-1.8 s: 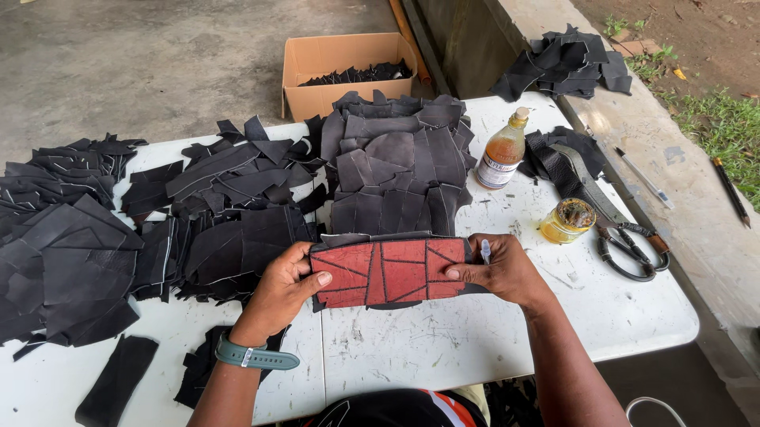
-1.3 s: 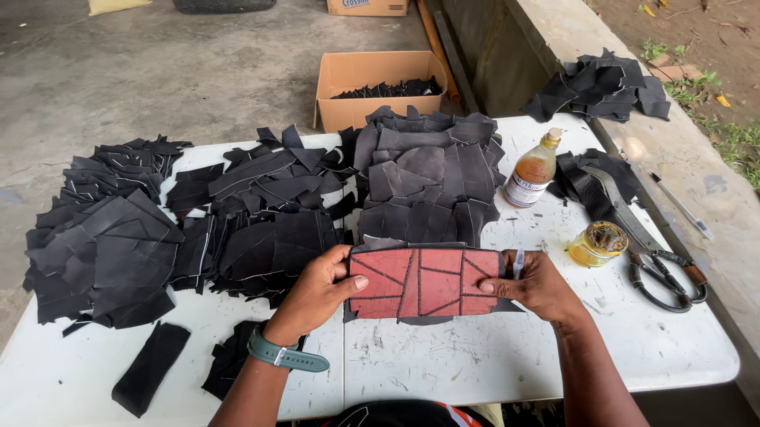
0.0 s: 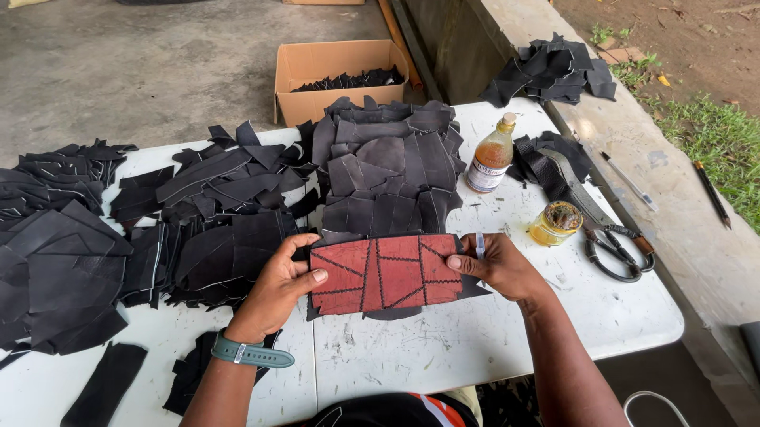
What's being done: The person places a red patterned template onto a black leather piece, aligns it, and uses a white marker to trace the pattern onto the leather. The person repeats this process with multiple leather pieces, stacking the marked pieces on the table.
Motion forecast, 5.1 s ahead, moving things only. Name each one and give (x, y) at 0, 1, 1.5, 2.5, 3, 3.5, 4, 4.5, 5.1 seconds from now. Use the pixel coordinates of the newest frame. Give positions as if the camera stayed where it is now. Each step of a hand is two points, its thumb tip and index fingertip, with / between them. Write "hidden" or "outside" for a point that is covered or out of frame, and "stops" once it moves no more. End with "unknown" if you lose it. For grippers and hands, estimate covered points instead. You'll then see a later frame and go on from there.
red patterned template: (386, 273) (400, 297) (400, 295) (399, 297) (405, 289) (406, 292) (404, 292) (405, 301) (408, 292)
black patchwork leather piece: (392, 276) (406, 297) stops
white marker pen: (480, 247) (462, 269) (459, 267) (402, 259) (337, 272) (332, 261) (329, 267) (329, 254) (327, 283)
left hand: (323, 271)/(320, 240) (353, 299)/(339, 274) (355, 297)/(339, 277) (448, 342)/(414, 285) (446, 340)/(418, 298) (449, 343)/(420, 299) (447, 344)/(415, 299) (449, 351)/(418, 291) (451, 346)/(422, 300)
right hand: (447, 260)/(454, 264) (445, 285)/(460, 268) (447, 284)/(459, 267) (377, 276)/(375, 271) (335, 295)/(338, 289) (335, 284)/(336, 275) (335, 292)/(336, 286) (336, 279)/(338, 273) (334, 294)/(334, 285)

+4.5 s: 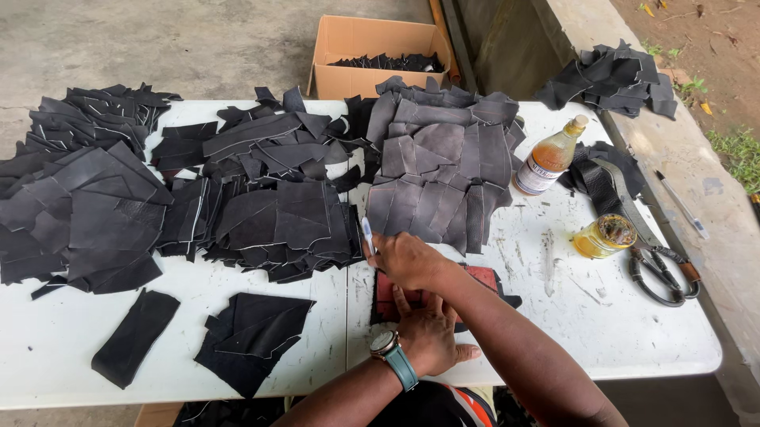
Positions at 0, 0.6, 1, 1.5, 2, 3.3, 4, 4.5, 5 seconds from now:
white marker pen: (368, 236) (363, 265) (357, 243) (387, 231) (426, 230) (434, 224) (469, 223) (388, 224) (395, 215)
left hand: (477, 351)/(451, 287) (480, 346)/(452, 296) (454, 322)/(446, 294) (460, 327)/(456, 294) (459, 325)/(455, 285) (457, 320)/(455, 281) (457, 313)/(458, 277) stops
right hand: (372, 263)/(374, 257) (369, 277)/(369, 268) (367, 266)/(368, 262) (381, 253)/(381, 246) (422, 255)/(422, 249) (423, 249)/(423, 244) (467, 248)/(467, 245) (393, 248)/(391, 239) (380, 245)/(383, 243)

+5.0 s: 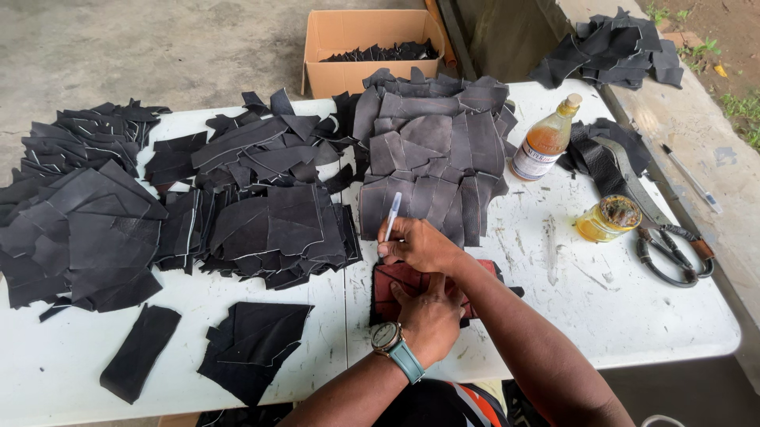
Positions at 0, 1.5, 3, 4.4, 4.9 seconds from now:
white marker pen: (392, 218) (387, 221) (410, 220) (521, 267) (515, 246)
left hand: (457, 314)/(459, 279) (464, 313)/(461, 276) (462, 313)/(468, 274) (484, 308)/(475, 268) (485, 308)/(476, 265)
right hand: (378, 249)/(381, 247) (387, 250)/(392, 245) (396, 248)/(399, 243) (510, 292)/(510, 287) (506, 256)/(503, 256)

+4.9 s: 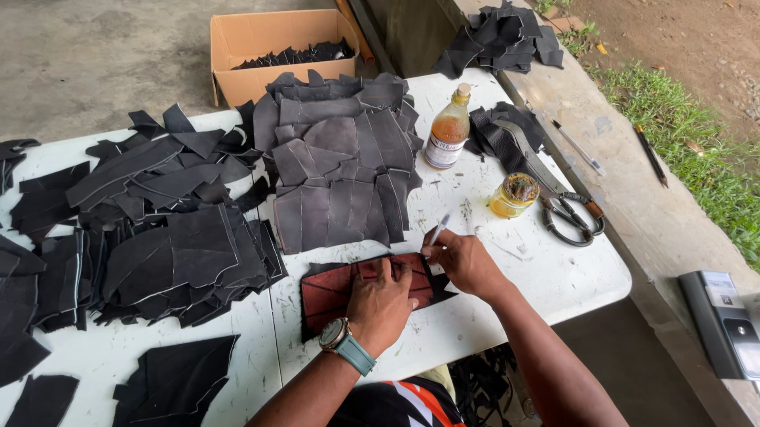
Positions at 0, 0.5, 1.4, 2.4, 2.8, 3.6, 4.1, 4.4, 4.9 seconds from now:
white marker pen: (437, 234) (438, 253) (447, 269) (439, 268) (447, 261) (454, 280) (447, 284) (435, 283) (392, 298)
left hand: (417, 299)/(404, 258) (417, 301)/(403, 264) (418, 299)/(405, 261) (416, 299)/(403, 261) (416, 301)/(403, 263) (410, 301)/(403, 264) (406, 302)/(400, 271) (371, 299)/(390, 278) (356, 316)/(388, 282)
right hand: (431, 245)/(428, 245) (435, 266)/(433, 264) (436, 288)/(435, 281) (433, 289)/(432, 282) (436, 286)/(438, 281) (437, 299)/(434, 292) (429, 305)/(427, 298) (413, 309)/(415, 306) (369, 320)/(368, 316)

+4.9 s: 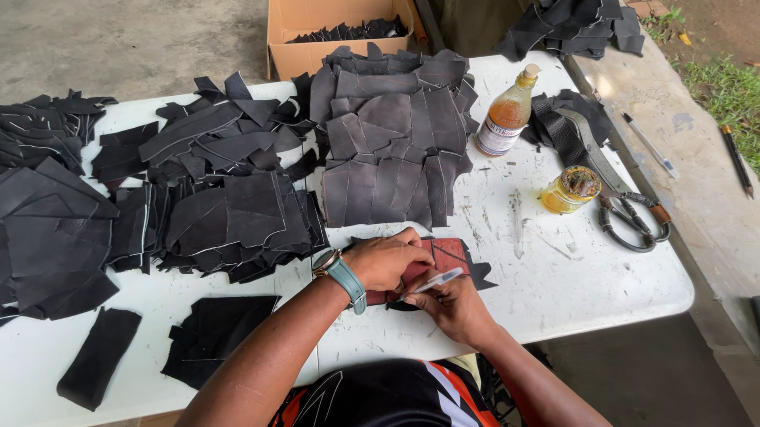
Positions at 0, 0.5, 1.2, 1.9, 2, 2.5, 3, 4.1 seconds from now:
white marker pen: (433, 281) (429, 284) (470, 273) (498, 272) (483, 276) (428, 289) (383, 305) (402, 299)
left hand: (394, 295)/(429, 266) (398, 294)/(430, 265) (395, 287)/(430, 264) (394, 286)/(428, 264) (393, 287)/(428, 264) (389, 298)/(428, 266) (383, 285)/(426, 267) (374, 291)/(424, 267)
right hand: (408, 300)/(408, 296) (404, 300)/(405, 297) (446, 294)/(447, 290) (477, 290)/(474, 286) (471, 293)/(468, 288) (406, 303)/(407, 301) (361, 313)/(364, 307) (380, 310)/(380, 303)

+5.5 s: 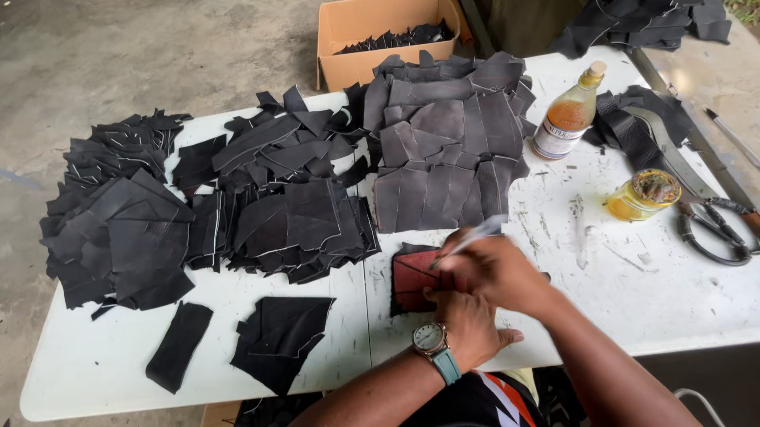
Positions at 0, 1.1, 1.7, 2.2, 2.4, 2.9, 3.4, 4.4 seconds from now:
white marker pen: (470, 238) (388, 268) (389, 270) (390, 267) (393, 268) (389, 267) (389, 264) (422, 209)
left hand: (518, 341)/(477, 295) (511, 325)/(487, 278) (509, 328)/(485, 282) (514, 325)/(494, 282) (511, 328)/(493, 285) (511, 323)/(490, 277) (509, 325)/(495, 280) (489, 307)/(472, 263)
right hand: (449, 267)/(445, 261) (385, 293)/(387, 288) (387, 294)/(390, 290) (388, 293)/(390, 289) (387, 295)/(390, 291) (388, 296)/(392, 291) (384, 290)/(385, 285) (411, 239)/(413, 235)

